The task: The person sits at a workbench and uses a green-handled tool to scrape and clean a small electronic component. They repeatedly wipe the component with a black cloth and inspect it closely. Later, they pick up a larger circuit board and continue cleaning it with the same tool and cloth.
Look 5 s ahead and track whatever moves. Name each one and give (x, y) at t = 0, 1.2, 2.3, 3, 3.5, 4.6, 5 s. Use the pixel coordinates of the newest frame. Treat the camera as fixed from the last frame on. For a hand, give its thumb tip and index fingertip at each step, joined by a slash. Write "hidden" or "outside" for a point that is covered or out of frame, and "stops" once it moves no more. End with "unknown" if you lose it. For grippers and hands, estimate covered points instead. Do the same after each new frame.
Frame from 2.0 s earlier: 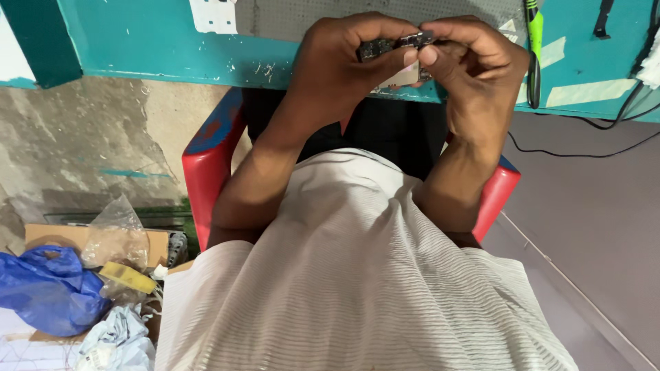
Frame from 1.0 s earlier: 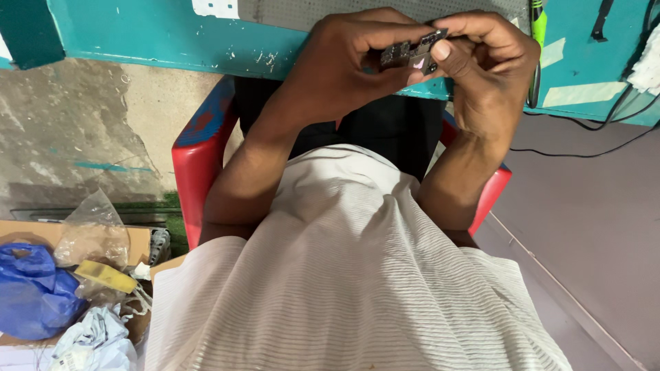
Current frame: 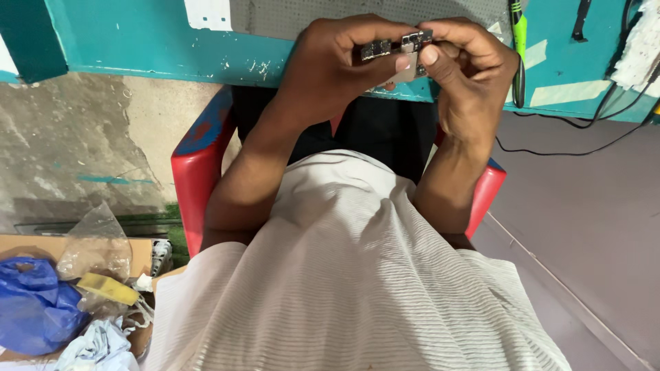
phone circuit board: (402, 56) (411, 80) (409, 82) (387, 58) (381, 38) (384, 50) (385, 55)
left hand: (409, 64)/(416, 36) (407, 99)/(406, 83) (404, 110)/(403, 95) (389, 65)/(391, 47) (392, 49)/(395, 27) (395, 59)/(400, 42) (398, 61)/(401, 47)
right hand: (424, 52)/(432, 26) (405, 72)/(417, 74) (395, 78)/(423, 84) (395, 67)/(420, 55) (405, 46)/(417, 36) (402, 58)/(416, 49) (400, 62)/(414, 52)

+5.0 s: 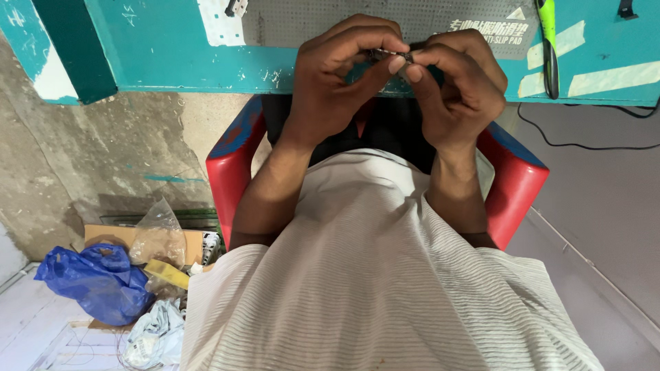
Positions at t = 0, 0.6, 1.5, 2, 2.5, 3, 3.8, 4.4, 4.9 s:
phone circuit board: (388, 57) (392, 59) (406, 57) (406, 59) (407, 61) (409, 58) (402, 58) (402, 76) (409, 69)
left hand: (400, 63)/(402, 48) (399, 65)/(407, 43) (399, 57)/(400, 34) (400, 56)/(400, 37) (400, 58)/(403, 34) (393, 50)/(400, 10) (394, 41)/(402, 19) (400, 56)/(408, 39) (406, 49)/(413, 20)
right hand: (406, 62)/(419, 52) (409, 57)/(421, 47) (427, 49)/(439, 39) (424, 51)/(436, 42) (428, 49)/(440, 39) (433, 43)/(444, 33) (427, 42)/(437, 33) (423, 62)/(430, 51) (431, 53)/(437, 42)

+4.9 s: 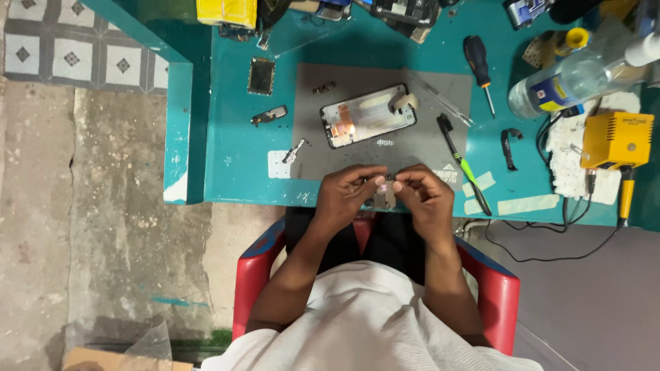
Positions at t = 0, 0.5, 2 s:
phone circuit board: (384, 193) (394, 169) (390, 166)
right hand: (396, 185)/(398, 179) (415, 170)/(417, 165) (398, 174)/(414, 166)

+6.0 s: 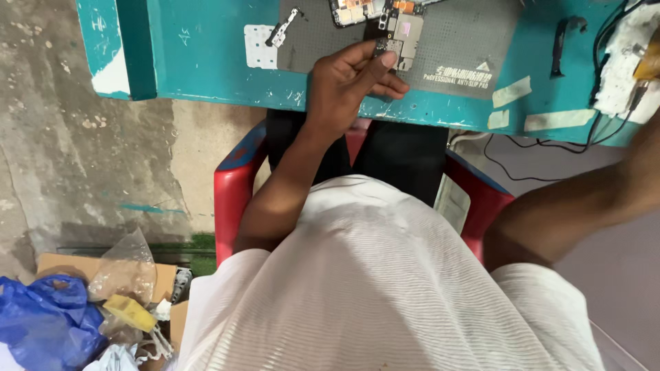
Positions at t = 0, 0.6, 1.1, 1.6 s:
left hand: (389, 57)/(398, 45) (378, 47)/(396, 42) (377, 47)/(396, 45) (383, 52)/(399, 47)
right hand: (619, 71)/(624, 64) (417, 68)/(423, 55) (411, 69)/(412, 56) (419, 74)/(420, 63)

